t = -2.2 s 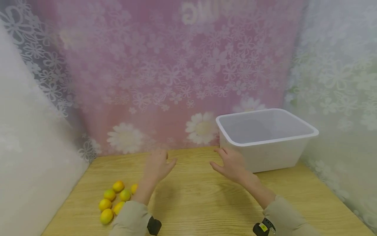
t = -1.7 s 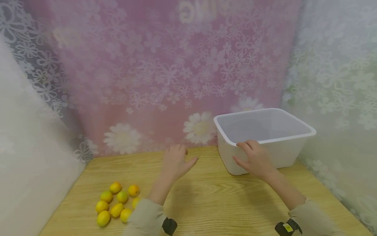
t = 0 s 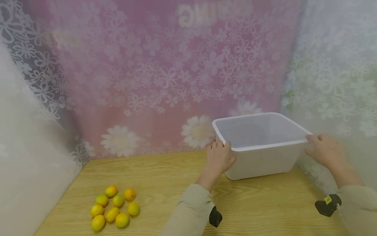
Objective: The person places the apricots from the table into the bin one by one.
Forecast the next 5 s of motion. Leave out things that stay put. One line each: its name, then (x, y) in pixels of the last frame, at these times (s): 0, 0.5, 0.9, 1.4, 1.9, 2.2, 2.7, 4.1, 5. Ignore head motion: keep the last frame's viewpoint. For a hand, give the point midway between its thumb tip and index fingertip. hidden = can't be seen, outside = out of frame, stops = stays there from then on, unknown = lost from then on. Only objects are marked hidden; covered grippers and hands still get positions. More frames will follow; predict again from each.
white plastic bin: (260, 145) (261, 146) (260, 147) (254, 150) (247, 151) (243, 152) (234, 153) (213, 164) (201, 173)
left hand: (235, 151) (234, 149) (231, 150) (222, 154) (212, 156) (206, 157) (197, 159) (171, 171) (153, 182)
right hand: (309, 143) (311, 142) (309, 143) (301, 148) (294, 151) (290, 151) (282, 153) (260, 166) (253, 180)

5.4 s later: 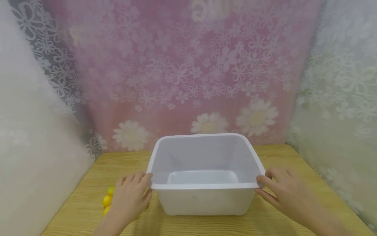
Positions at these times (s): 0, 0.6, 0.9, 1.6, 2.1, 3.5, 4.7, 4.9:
yellow apricot: (132, 211) (132, 211) (132, 211) (132, 211) (132, 211) (133, 211) (126, 181) (124, 171)
left hand: (155, 182) (151, 185) (152, 186) (139, 195) (139, 205) (137, 213) (130, 181) (128, 173)
right hand: (261, 186) (261, 193) (258, 190) (253, 194) (252, 195) unknown

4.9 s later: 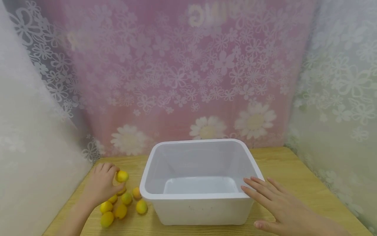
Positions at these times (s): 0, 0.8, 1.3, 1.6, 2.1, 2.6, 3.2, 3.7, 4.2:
yellow apricot: (122, 176) (133, 151) (150, 149) (160, 150) (177, 178) hidden hidden hidden hidden
left hand: (126, 178) (136, 152) (153, 149) (163, 151) (168, 149) (146, 155) (139, 176) (144, 195) (146, 205)

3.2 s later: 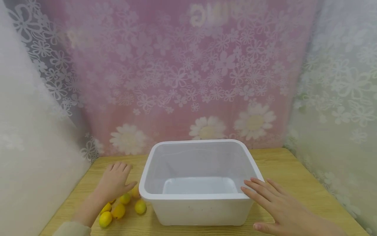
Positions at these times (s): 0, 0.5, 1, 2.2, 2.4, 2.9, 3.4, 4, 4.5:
yellow apricot: (140, 207) (140, 207) (141, 207) (136, 195) (135, 186) (133, 170) (136, 156) (142, 145) (154, 141)
left hand: (138, 175) (143, 195) (145, 205) (142, 195) (141, 186) (138, 170) (139, 158) (147, 145) (159, 141)

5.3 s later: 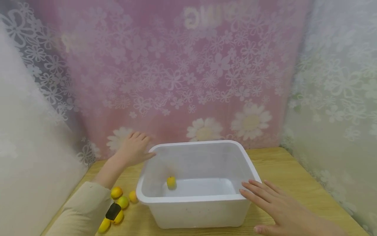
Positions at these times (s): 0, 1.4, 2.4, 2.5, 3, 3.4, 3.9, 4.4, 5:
orange apricot: (133, 197) (133, 197) (134, 196) (134, 195) (131, 191) (130, 183) (132, 171) (135, 160) (144, 149)
left hand: (158, 146) (138, 183) (138, 199) (138, 200) (137, 193) (136, 183) (137, 172) (141, 162) (149, 152)

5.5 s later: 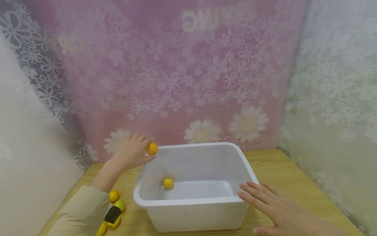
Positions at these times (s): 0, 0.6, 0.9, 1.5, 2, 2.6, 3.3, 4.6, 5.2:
orange apricot: (153, 149) (177, 196) stops
yellow-green apricot: (120, 206) (120, 206) (120, 206) (120, 206) (120, 206) (120, 206) (122, 206) (122, 183) (131, 160)
left hand: (158, 150) (159, 150) (147, 156) (134, 168) (129, 186) (126, 202) (126, 205) (128, 183) (136, 162)

